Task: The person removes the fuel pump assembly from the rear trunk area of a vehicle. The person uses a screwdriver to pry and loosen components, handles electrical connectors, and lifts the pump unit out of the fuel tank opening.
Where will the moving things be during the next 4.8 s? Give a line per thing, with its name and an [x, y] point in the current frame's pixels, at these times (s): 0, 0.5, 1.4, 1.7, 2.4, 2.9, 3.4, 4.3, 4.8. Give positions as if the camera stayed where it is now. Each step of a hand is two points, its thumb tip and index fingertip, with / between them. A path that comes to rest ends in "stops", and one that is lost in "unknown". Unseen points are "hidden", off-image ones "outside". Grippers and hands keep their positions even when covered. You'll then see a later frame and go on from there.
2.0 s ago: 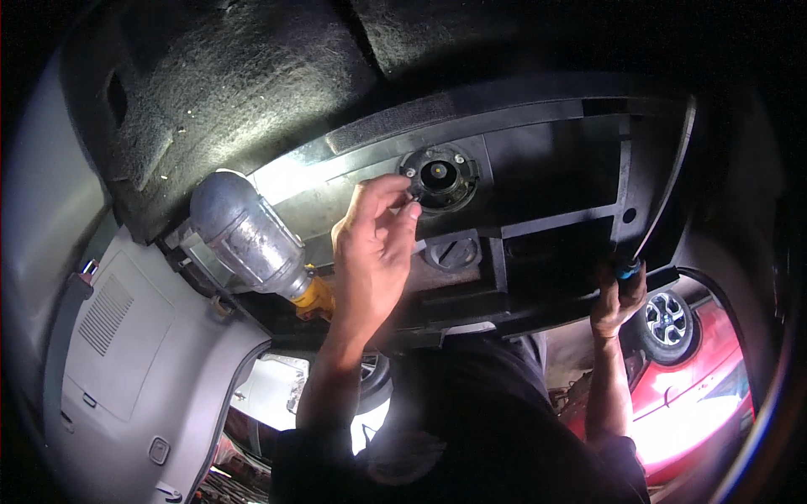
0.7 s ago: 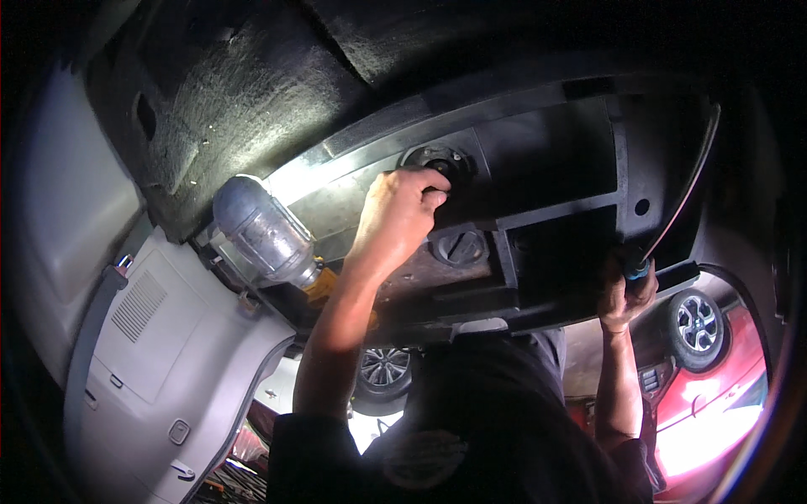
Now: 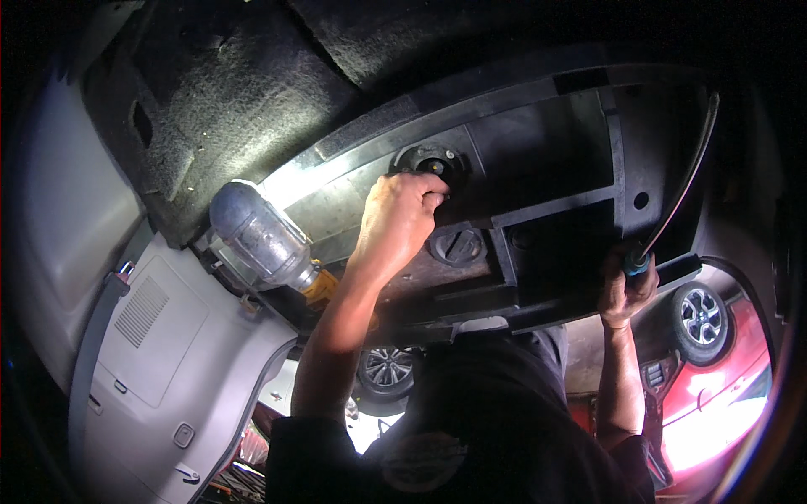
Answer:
long screwdriver with blue and black handle: [682, 197] [685, 199] [657, 187] [655, 186] [655, 183] [661, 182] [659, 181] [631, 176] [594, 156]
left hand: [436, 195]/[443, 191] [438, 193]/[445, 187] [437, 192]/[444, 187] [432, 192]/[439, 184] [431, 191]/[438, 186] [428, 192]/[435, 185] [435, 195]/[438, 189] [438, 194]/[440, 193] [428, 179]/[427, 181]
right hand: [608, 266]/[632, 248] [610, 265]/[632, 248] [607, 258]/[621, 248] [609, 255]/[619, 249] [611, 250]/[618, 241] [606, 258]/[628, 241] [609, 257]/[630, 242] [604, 251]/[616, 252] [599, 242]/[609, 242]

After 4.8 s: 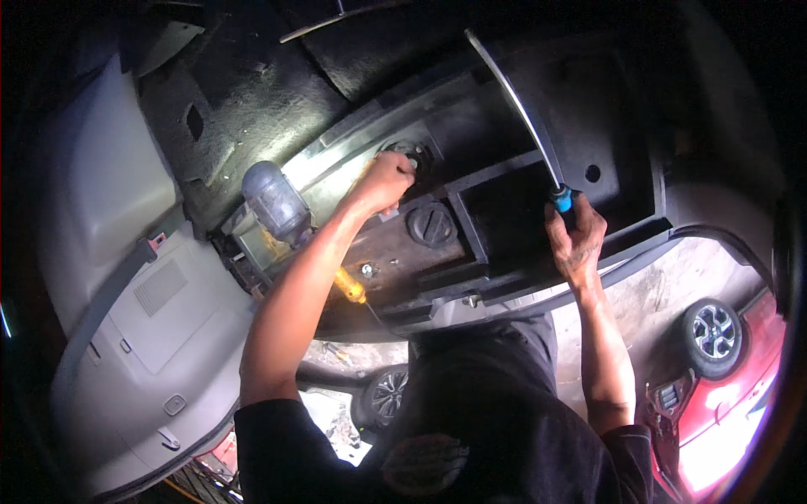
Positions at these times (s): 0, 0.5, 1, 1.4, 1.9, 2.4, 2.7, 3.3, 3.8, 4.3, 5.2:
long screwdriver with blue and black handle: [536, 139] [533, 184] [523, 180] [516, 181] [511, 180] [506, 188] [505, 189] [506, 188] [505, 194] [507, 190] [520, 175]
left hand: [411, 178]/[411, 182] [415, 179]/[411, 185] [410, 169]/[405, 177] [404, 169]/[401, 170] [403, 167]/[400, 170] [404, 182]/[397, 184] [400, 186]/[396, 188] [399, 186]/[390, 187] [395, 185]/[387, 186] [392, 182]/[385, 186] [421, 175]/[413, 179]
right hand: [554, 211]/[565, 211] [577, 239]/[586, 220] [569, 232]/[580, 215] [560, 231]/[574, 218] [559, 234]/[571, 215] [558, 241]/[568, 217] [559, 241]/[568, 217] [558, 242]/[567, 219] [554, 246]/[564, 222] [555, 245]/[564, 220] [567, 232]/[576, 210]

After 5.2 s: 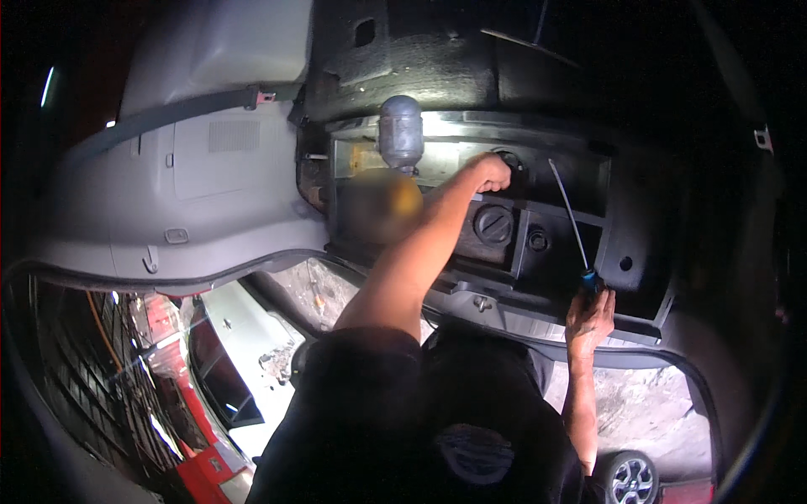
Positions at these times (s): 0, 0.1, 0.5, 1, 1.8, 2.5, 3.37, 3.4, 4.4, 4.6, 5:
long screwdriver with blue and black handle: [576, 232] [577, 230] [578, 234] [590, 228] [587, 228] [664, 291] [678, 275] [677, 274] [678, 211] [678, 196] [677, 199]
caged work light with yellow handle: [401, 157] [401, 157] [401, 157] [401, 157] [401, 157] [401, 157] [454, 164] [472, 172] [553, 193] stops
left hand: [503, 188]/[497, 187] [506, 185]/[502, 186] [509, 179]/[505, 184] [513, 179]/[504, 180] [260, 486]/[269, 490] [488, 275]/[490, 265] [451, 243]/[431, 214] [462, 250]/[443, 219] [516, 265]/[507, 230] stops
right hand: [584, 294]/[600, 281] [587, 292]/[601, 279] [583, 294]/[598, 279] [593, 291]/[608, 277] [589, 290]/[603, 281] [661, 336]/[675, 321] [679, 323]/[690, 307] [679, 325]/[690, 310] [693, 227]/[695, 218] [697, 206]/[704, 218] [689, 206]/[700, 224]

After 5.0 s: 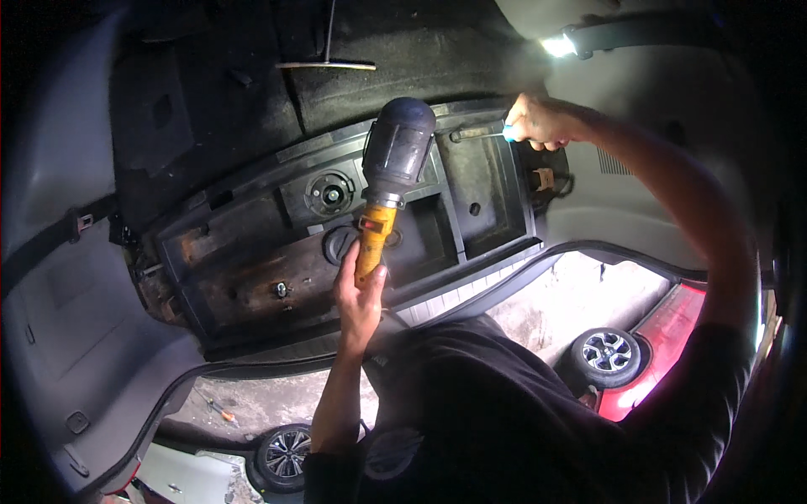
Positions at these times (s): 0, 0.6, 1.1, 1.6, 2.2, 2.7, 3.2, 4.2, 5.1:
caged work light with yellow handle: [387, 188] [383, 189] [401, 201] [403, 205] [403, 207] [404, 207] [400, 206] [406, 212] [419, 196]
left hand: [381, 268]/[359, 241] [379, 270]/[358, 243] [392, 280]/[366, 250] [395, 284]/[370, 254] [393, 286]/[368, 257] [396, 285]/[373, 257] [398, 284]/[372, 256] [395, 294]/[372, 266] [408, 279]/[382, 249]
right hand: [511, 133]/[527, 140] [515, 133]/[514, 125] [511, 128]/[509, 115] [514, 133]/[513, 107] [518, 125]/[514, 99] [522, 130]/[516, 102] [530, 113]/[527, 79] [504, 132]/[501, 108] [515, 123]/[515, 98]

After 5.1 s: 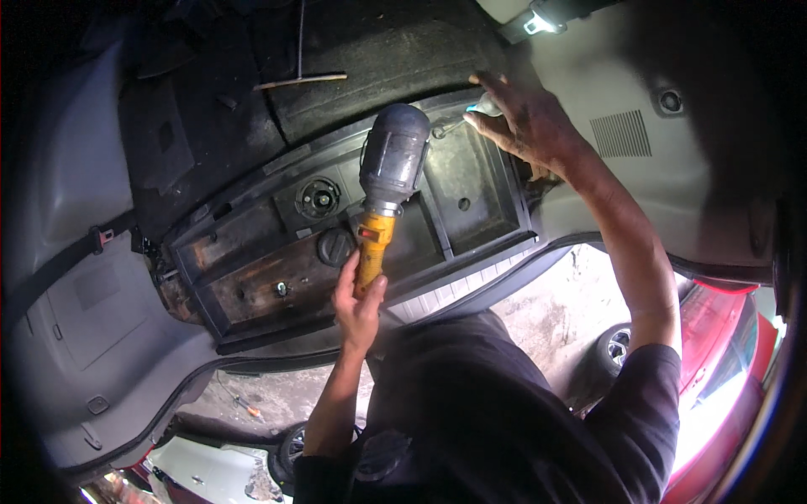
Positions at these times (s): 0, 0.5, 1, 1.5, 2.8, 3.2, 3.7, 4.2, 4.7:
right hand: [479, 112]/[475, 86] [492, 115]/[483, 89] [475, 127]/[479, 97] [475, 118]/[476, 90] [480, 104]/[473, 82] [478, 104]/[473, 73] [473, 113]/[469, 84] [481, 100]/[480, 69] [491, 113]/[486, 89]

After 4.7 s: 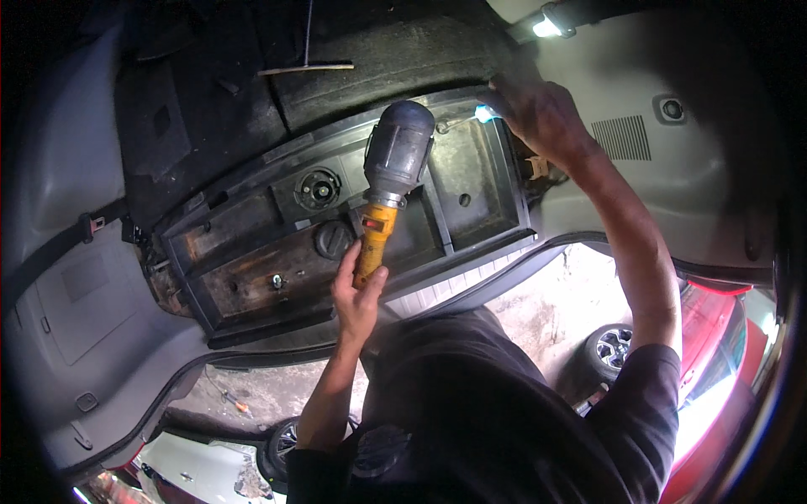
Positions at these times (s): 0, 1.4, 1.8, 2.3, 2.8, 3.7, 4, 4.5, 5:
long screwdriver with blue and black handle: [475, 116] [470, 114] [472, 115] [467, 114] [465, 112] [464, 117] [477, 115] [501, 115] [337, 208]
caged work light with yellow handle: [387, 190] [388, 181] [387, 183] [385, 184] [382, 186] [381, 184] [381, 185] [352, 208] [235, 271]
left hand: [383, 269]/[362, 242] [382, 257]/[361, 230] [382, 261]/[363, 236] [381, 261]/[363, 235] [379, 262]/[360, 236] [379, 262]/[360, 236] [378, 263]/[359, 237] [361, 291]/[338, 262] [270, 332]/[247, 315]
right hand: [499, 110]/[496, 87] [485, 118]/[472, 88] [490, 122]/[478, 92] [487, 117]/[474, 85] [472, 122]/[463, 86] [477, 130]/[466, 96] [491, 114]/[478, 88] [528, 123]/[508, 105] [418, 215]/[408, 184]

